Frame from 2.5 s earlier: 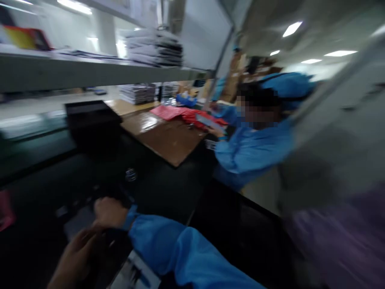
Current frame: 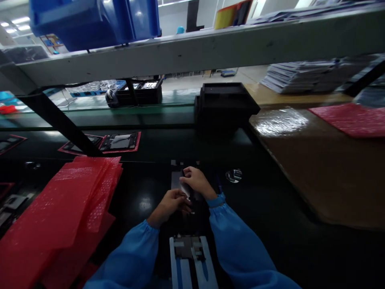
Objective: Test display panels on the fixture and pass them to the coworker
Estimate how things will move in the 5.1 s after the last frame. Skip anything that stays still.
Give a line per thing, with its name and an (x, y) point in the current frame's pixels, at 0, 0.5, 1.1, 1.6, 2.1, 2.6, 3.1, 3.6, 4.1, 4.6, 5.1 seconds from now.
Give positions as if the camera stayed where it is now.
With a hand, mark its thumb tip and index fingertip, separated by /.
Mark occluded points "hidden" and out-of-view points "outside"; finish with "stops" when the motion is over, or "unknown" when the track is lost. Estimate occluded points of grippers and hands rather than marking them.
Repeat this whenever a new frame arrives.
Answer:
left hand: (190, 197)/(185, 196) (189, 203)/(186, 201) (188, 202)/(188, 200) (193, 198)/(188, 200) (191, 198)/(192, 202) (193, 197)/(189, 204) stops
right hand: (179, 178)/(181, 173) (173, 182)/(172, 178) (191, 194)/(199, 192) (189, 189)/(197, 190) (187, 192)/(192, 194) (185, 192)/(188, 198) stops

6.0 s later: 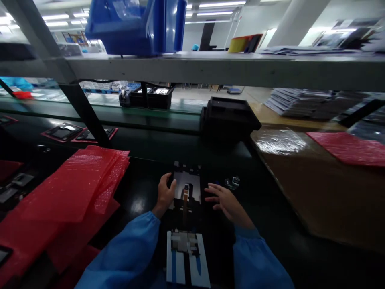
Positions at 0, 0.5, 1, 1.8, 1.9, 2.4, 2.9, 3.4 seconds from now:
tablet display panel: (186, 189) (200, 182) (179, 182) (178, 178) (177, 178) (180, 170) (180, 168) (187, 174)
left hand: (174, 179)/(172, 173) (185, 191)/(182, 179) (181, 199)/(180, 191) (177, 195)/(176, 196) (176, 194)/(174, 196) (177, 200)/(180, 192) (176, 201)/(179, 188) (179, 205)/(181, 198)
right hand: (207, 185)/(206, 185) (202, 177)/(203, 181) (194, 223)/(191, 216) (189, 261)/(184, 256) (190, 261)/(184, 255) (188, 210)/(183, 208) (187, 182)/(183, 175) (172, 184)/(180, 161)

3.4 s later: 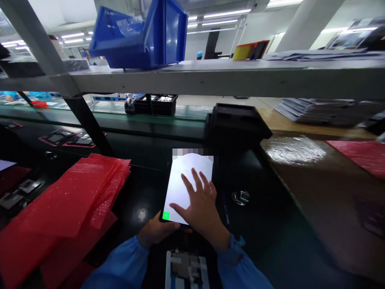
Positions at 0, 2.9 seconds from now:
right hand: (172, 199)/(180, 175) (187, 205)/(179, 200)

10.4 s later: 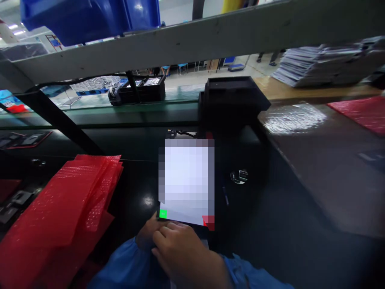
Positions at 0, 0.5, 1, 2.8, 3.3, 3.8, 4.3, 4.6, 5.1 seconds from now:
tablet display panel: hidden hidden (190, 185) (186, 181) (190, 186) (185, 184) (179, 181) stops
right hand: (151, 249)/(155, 246) (157, 236)/(162, 243) (219, 158)/(221, 170) (177, 254)/(173, 248) (166, 242)/(165, 229) (197, 168)/(213, 146) (180, 195)/(169, 190) (206, 251)/(198, 249) (198, 277)/(189, 264)

